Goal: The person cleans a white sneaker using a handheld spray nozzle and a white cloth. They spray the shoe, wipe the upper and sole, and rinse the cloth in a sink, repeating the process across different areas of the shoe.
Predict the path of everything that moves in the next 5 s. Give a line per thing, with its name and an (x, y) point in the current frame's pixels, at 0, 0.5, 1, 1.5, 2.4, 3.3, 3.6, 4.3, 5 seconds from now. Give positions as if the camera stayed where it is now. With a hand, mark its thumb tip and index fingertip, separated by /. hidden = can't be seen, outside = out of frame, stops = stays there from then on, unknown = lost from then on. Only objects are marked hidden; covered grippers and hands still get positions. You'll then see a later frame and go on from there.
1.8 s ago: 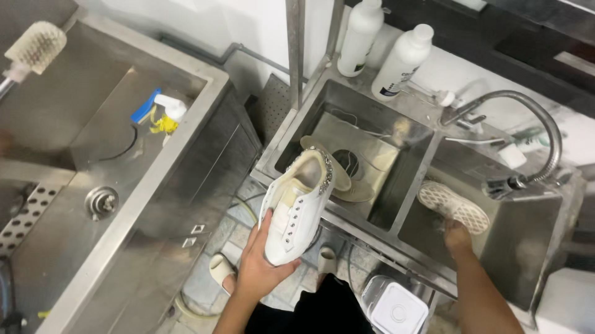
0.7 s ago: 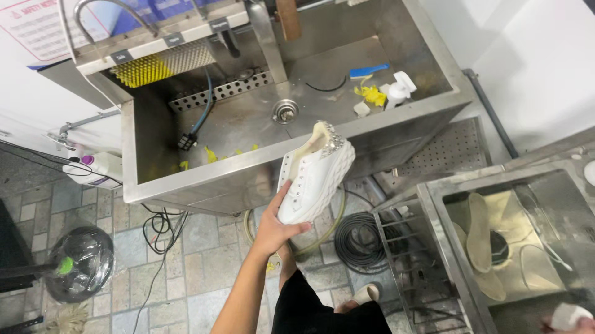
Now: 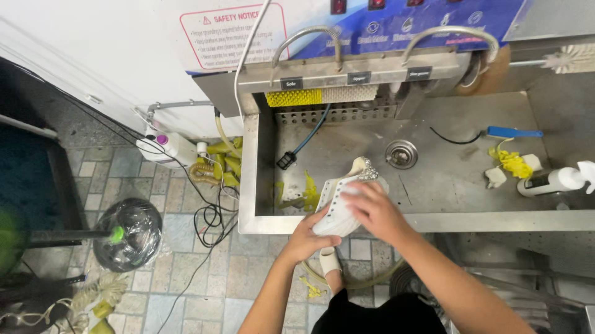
white sneaker with jeweled heel: (342, 202) (341, 197) (339, 190) (335, 190) (336, 195) (334, 191) (328, 208) (332, 226) (329, 223)
small white cleaning cloth: (351, 190) (361, 174) (341, 184) (343, 182) (345, 177) (325, 213) (339, 183) (344, 202) (291, 203)
left hand: (338, 241)/(333, 206) (337, 234)/(330, 200) (339, 225)/(328, 201) (335, 218)/(323, 204) (345, 218)/(323, 197) (333, 228)/(303, 190) (333, 246)/(296, 207) (324, 219)/(328, 193) (318, 230)/(324, 225)
right hand: (349, 207)/(342, 192) (357, 190)/(352, 178) (354, 202)/(344, 196) (352, 197)/(342, 189) (346, 186)/(341, 181) (323, 223)/(315, 209) (336, 193)/(334, 180) (346, 202)/(340, 192) (290, 204)/(280, 195)

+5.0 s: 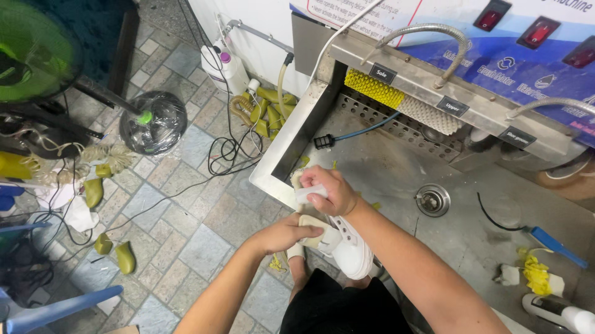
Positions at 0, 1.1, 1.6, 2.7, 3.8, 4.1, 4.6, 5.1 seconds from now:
white sneaker with jeweled heel: (335, 232) (299, 193) (297, 192) (299, 195) stops
small white cleaning cloth: (311, 194) (331, 167) (328, 176) (311, 182) (328, 181) (319, 184) (331, 184) (316, 183)
left hand: (321, 231)/(327, 230) (307, 180)/(317, 173) (299, 193)/(309, 174) (302, 189)/(313, 178) (306, 176)/(316, 181) (308, 176)/(317, 180) (311, 178)/(316, 183) (313, 178)/(317, 184)
right hand: (309, 195)/(305, 180) (331, 175)/(332, 161) (320, 184)/(321, 173) (319, 192)/(314, 182) (324, 185)/(322, 180) (324, 190)/(323, 184) (322, 188)/(323, 181) (317, 191)/(318, 185)

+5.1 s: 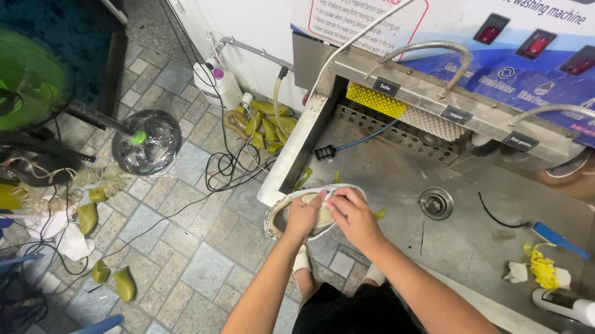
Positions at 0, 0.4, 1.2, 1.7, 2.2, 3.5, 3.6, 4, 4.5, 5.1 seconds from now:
small white cleaning cloth: (330, 199) (334, 198) (352, 196) (344, 206) (340, 210) (342, 209) (332, 215) (345, 205) (335, 216) (364, 195)
right hand: (331, 207)/(332, 201) (333, 198)/(333, 192) (351, 201)/(351, 193) (344, 215)/(346, 206) (342, 223)/(341, 213) (354, 217)/(346, 212) (348, 222)/(341, 218) (351, 216)/(343, 211) (350, 220)/(343, 216) (363, 205)/(369, 187)

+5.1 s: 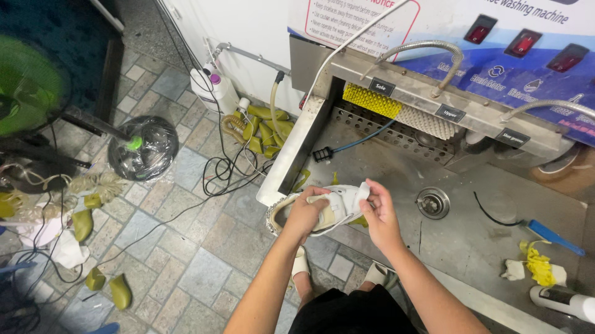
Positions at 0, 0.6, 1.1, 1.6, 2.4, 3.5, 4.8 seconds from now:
small white cleaning cloth: (363, 193) (365, 198) (358, 203) (347, 200) (343, 201) stops
left hand: (326, 202)/(328, 196) (318, 210)/(316, 204) (337, 201)/(335, 197) (334, 211)/(335, 194) (333, 213)/(340, 197) stops
right hand: (362, 203)/(368, 185) (361, 208)/(373, 204) (353, 209)/(352, 199) (347, 201)/(348, 196) (348, 204)/(346, 198) (343, 207)/(345, 202) (347, 203)/(344, 199)

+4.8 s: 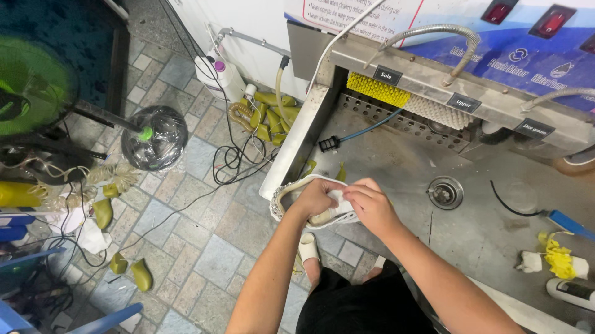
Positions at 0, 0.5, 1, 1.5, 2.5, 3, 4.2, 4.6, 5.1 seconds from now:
white sneaker with jeweled heel: (316, 202) (319, 201) (323, 206) (323, 207) (320, 207) (318, 207) (317, 213) (328, 203) (329, 209)
small white cleaning cloth: (342, 198) (343, 195) (365, 203) (365, 207) (342, 207) (346, 210) (356, 211) (356, 195) (360, 199)
left hand: (335, 206)/(346, 192) (335, 206)/(345, 190) (346, 207)/(349, 200) (346, 206)/(348, 202) (345, 204)/(350, 202) (341, 196)/(345, 198) (339, 223)/(345, 206) (344, 210)/(344, 190) (343, 207)/(345, 200)
right hand: (350, 200)/(346, 196) (350, 200)/(346, 196) (367, 214)/(366, 209) (369, 216)/(368, 212) (357, 221)/(352, 216) (356, 217)/(353, 212) (354, 214)/(355, 208) (356, 198)/(359, 189) (365, 208)/(358, 204)

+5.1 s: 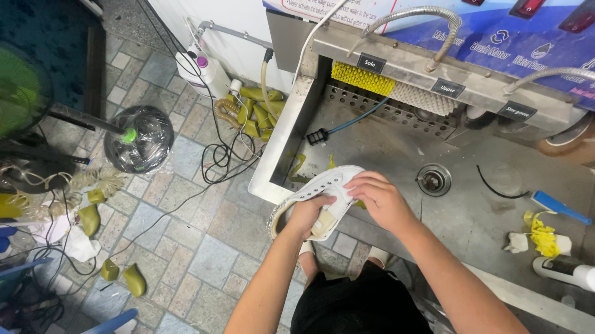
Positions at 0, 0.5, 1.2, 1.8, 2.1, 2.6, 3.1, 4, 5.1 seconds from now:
white sneaker with jeweled heel: (319, 201) (320, 201) (339, 216) outside outside outside outside outside outside
small white cleaning cloth: (349, 189) (329, 211) (443, 236) outside outside outside outside outside outside
left hand: (333, 199)/(335, 192) (334, 197)/(337, 191) (349, 212)/(353, 206) outside outside outside outside outside outside
right hand: (354, 199)/(348, 195) (340, 210)/(339, 207) (450, 244)/(454, 230) outside outside outside outside outside outside

